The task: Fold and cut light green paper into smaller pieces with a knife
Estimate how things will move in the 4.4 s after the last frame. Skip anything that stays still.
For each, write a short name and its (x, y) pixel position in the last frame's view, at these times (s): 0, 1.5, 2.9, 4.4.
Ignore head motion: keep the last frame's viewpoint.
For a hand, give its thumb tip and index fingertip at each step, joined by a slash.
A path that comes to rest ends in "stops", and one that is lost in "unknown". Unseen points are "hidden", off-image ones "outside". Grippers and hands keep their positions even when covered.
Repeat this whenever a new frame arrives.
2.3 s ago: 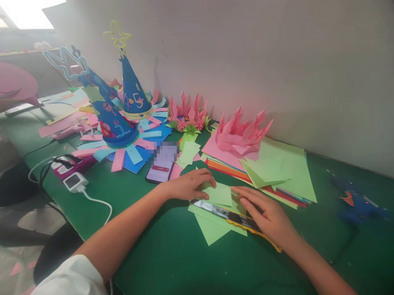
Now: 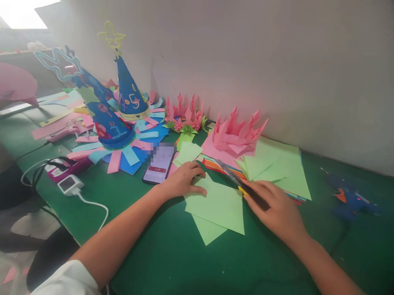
yellow and black utility knife: (241, 184) (255, 191) stops
left hand: (207, 196)/(205, 179) (207, 186)/(208, 172) (201, 205)/(198, 209) (208, 210)/(206, 180)
right hand: (248, 196)/(241, 182) (227, 186)/(224, 178) (227, 186)/(219, 183) (217, 203)/(208, 203)

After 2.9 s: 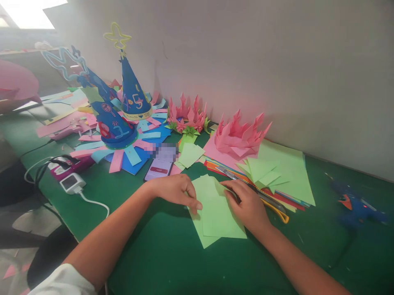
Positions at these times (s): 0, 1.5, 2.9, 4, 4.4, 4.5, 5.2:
left hand: (203, 207)/(200, 211) (209, 213)/(207, 182) (209, 214)/(204, 182) stops
right hand: (228, 189)/(221, 185) (219, 206)/(210, 206) (219, 212)/(208, 211) stops

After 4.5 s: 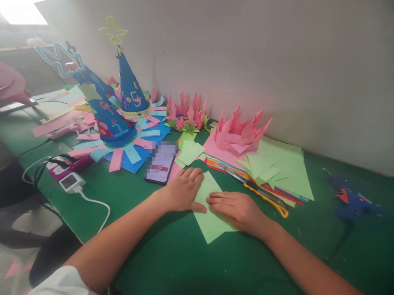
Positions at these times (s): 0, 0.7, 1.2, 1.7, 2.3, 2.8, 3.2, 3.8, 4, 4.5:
left hand: (210, 215)/(205, 180) (208, 213)/(204, 180) (209, 211)/(204, 181) (207, 214)/(206, 184) (210, 216)/(205, 187) (209, 217)/(205, 187) (209, 217)/(205, 186) (210, 217)/(206, 186) (210, 217)/(205, 186) (209, 204)/(205, 186)

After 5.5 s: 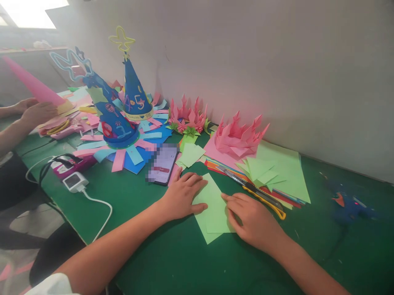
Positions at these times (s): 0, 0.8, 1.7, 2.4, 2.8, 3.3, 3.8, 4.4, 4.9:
light green paper sheet: (213, 205) (218, 211) (219, 178) (205, 198) stops
left hand: (208, 206)/(208, 184) (221, 202)/(215, 190) (209, 167)/(205, 172) (200, 181)/(204, 191) (204, 190)/(209, 187) (206, 195)/(208, 177) (208, 194)/(210, 186) (206, 183)/(208, 188) (206, 201)/(200, 199)
right hand: (232, 209)/(228, 216) (227, 203)/(223, 197) (243, 194)/(239, 193) (222, 210)/(211, 208) (222, 206)/(214, 206) (221, 206)/(215, 208) (217, 200)/(217, 204) (217, 196)/(217, 197) (218, 194)/(209, 192)

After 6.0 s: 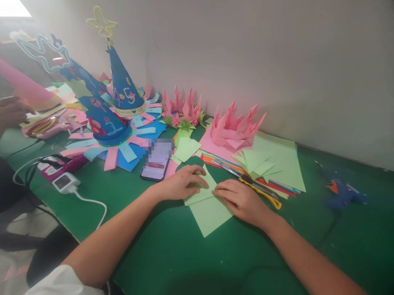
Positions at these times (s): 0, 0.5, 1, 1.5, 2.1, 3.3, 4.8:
left hand: (199, 189)/(208, 189) (199, 191)/(210, 190) (199, 194)/(208, 190) (199, 194)/(209, 190) (200, 192)/(209, 189) (196, 182)/(210, 185) (196, 190)/(210, 186)
right hand: (222, 196)/(211, 195) (222, 196)/(211, 195) (217, 203)/(205, 198) (212, 206)/(201, 200) (200, 216)/(188, 206) (208, 207)/(198, 199) (201, 213)/(191, 204)

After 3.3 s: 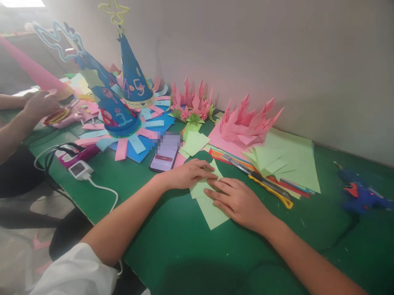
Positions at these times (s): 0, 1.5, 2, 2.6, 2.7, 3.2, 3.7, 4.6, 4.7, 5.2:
yellow and black utility knife: (263, 182) (263, 182) (263, 182) (263, 182) (263, 182) (259, 176) (254, 178) (255, 184) (255, 183) (263, 191)
light green paper sheet: (206, 183) (208, 181) (208, 181) (211, 182) stops
left hand: (204, 176)/(218, 180) (204, 184)/(218, 181) (204, 183)/(217, 181) (204, 185)/(218, 181) (205, 189)/(219, 181) (206, 192)/(218, 177) (205, 190)/(219, 180) (206, 190)/(217, 186) (205, 190)/(217, 183) (206, 187)/(223, 188)
right hand: (216, 201)/(205, 193) (208, 206)/(198, 197) (206, 208)/(194, 198) (235, 192)/(233, 199) (238, 188)/(238, 196) (257, 183)/(253, 175) (255, 184)/(247, 172) (255, 188)/(238, 180) (256, 188)/(239, 180) (254, 194)/(236, 190)

